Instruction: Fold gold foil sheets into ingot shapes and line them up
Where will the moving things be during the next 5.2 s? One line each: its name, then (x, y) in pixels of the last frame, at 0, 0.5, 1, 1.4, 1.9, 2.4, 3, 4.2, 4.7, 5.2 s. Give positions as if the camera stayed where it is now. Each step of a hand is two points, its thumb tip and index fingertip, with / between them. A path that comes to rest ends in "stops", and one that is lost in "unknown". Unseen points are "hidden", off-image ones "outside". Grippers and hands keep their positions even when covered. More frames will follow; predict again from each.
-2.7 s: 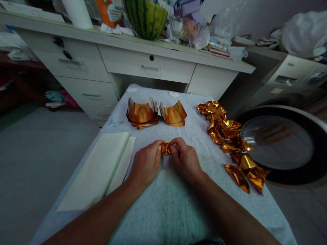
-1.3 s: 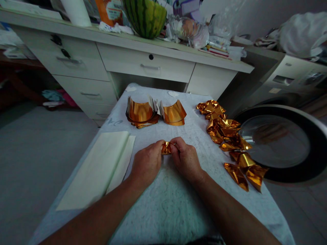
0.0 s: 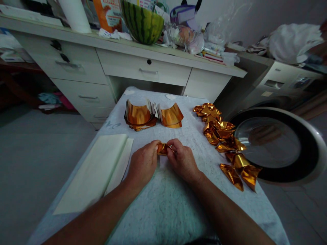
folded gold foil ingot: (162, 149) (175, 137) (201, 124) (218, 115) hidden hidden hidden hidden hidden hidden
gold foil sheet: (171, 116) (171, 116) (171, 116) (171, 116) (171, 116) (171, 116) (171, 114) (180, 116) (175, 128) (163, 135)
gold foil sheet: hidden hidden hidden hidden hidden hidden hidden (181, 135) (181, 143) (183, 134)
left hand: (157, 147)/(162, 145) (162, 148)/(157, 134) (161, 153)/(162, 140) (161, 155)/(161, 142) (161, 155)/(162, 144) (160, 156)/(164, 147) (161, 156)/(165, 148) (162, 154)/(164, 146) (172, 161)/(173, 142) (157, 148)/(155, 136)
right hand: (169, 150)/(166, 147) (187, 139)/(183, 135) (212, 124)/(209, 123) (225, 112)/(222, 112) (204, 112)/(201, 112) (181, 119)/(184, 116) (183, 115)/(182, 119) (197, 112)/(195, 115) (193, 126)/(193, 129) (189, 134)/(189, 132)

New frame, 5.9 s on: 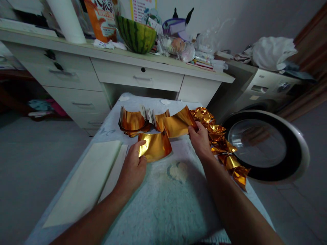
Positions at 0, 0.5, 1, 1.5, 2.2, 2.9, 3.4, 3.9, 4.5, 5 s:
gold foil sheet: (155, 146) (159, 150) (159, 149) (160, 149) (163, 148) (164, 148) (164, 148) (164, 152) (162, 160) (165, 163)
gold foil sheet: (180, 123) (176, 110) (165, 121) stops
left hand: (143, 155)/(146, 142) (143, 157)/(147, 144) (145, 158)/(149, 144) (145, 158)/(149, 144) (146, 156)/(149, 143) (147, 156)/(148, 142) (146, 154)/(147, 142) (146, 149)/(148, 142) (148, 147)/(148, 146) (152, 153)/(152, 147)
right hand: (189, 126)/(187, 126) (184, 114)/(184, 114) (177, 120)/(176, 119) (177, 120)/(177, 122) (176, 143)/(175, 140) (177, 142)/(176, 141) (177, 144)/(178, 140) (184, 136)/(178, 136) (174, 150)/(172, 137) (172, 147)/(172, 147)

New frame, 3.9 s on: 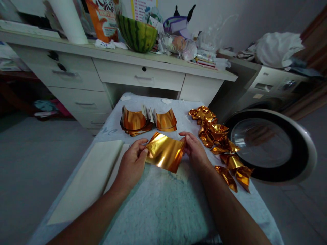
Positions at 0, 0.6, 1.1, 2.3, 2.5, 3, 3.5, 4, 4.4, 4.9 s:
gold foil sheet: (165, 152) (163, 159) (166, 163) (162, 156) (161, 158) (159, 157) (159, 158) (160, 160) (164, 157) (166, 157)
left hand: (147, 148)/(149, 142) (149, 147)/(149, 146) (153, 152)/(154, 146) (157, 162)/(158, 164) (157, 159)/(156, 162) (149, 157)/(151, 152) (149, 156)/(151, 147) (152, 157)/(153, 156) (155, 156)/(156, 155) (161, 149)/(159, 156)
right hand: (186, 135)/(180, 135) (176, 150)/(174, 136) (174, 147)/(173, 147) (170, 159)/(170, 166) (167, 156)/(168, 158) (166, 152)/(169, 142) (166, 153)/(167, 144) (168, 155)/(167, 152) (168, 152)/(168, 144) (174, 147)/(175, 150)

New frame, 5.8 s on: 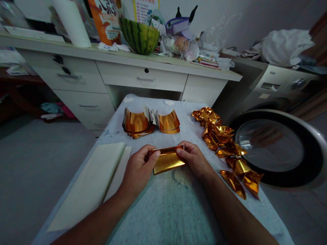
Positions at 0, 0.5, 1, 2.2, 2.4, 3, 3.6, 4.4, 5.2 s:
left hand: (160, 151)/(159, 155) (159, 152)/(159, 156) (158, 150)/(159, 153) (157, 151)/(156, 156) (156, 151)/(156, 156) (157, 151)/(157, 156) (156, 152)/(157, 156) (156, 157)/(157, 158) (156, 158)/(162, 156)

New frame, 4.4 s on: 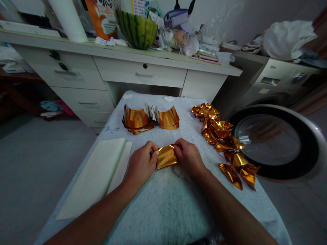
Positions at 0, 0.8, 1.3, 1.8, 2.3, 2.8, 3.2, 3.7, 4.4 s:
left hand: (156, 151)/(157, 152) (156, 153)/(162, 151) (160, 156)/(164, 158) (162, 162)/(165, 156) (156, 168)/(165, 158) (157, 165)/(166, 160) (153, 173)/(163, 164) (151, 178)/(162, 169) (153, 183)/(160, 173)
right hand: (175, 145)/(174, 148) (174, 148)/(175, 145) (173, 149)/(169, 151) (168, 156)/(169, 151) (165, 163)/(169, 151) (175, 158)/(170, 152) (174, 158)/(170, 151) (161, 162)/(170, 151) (170, 167)/(170, 151)

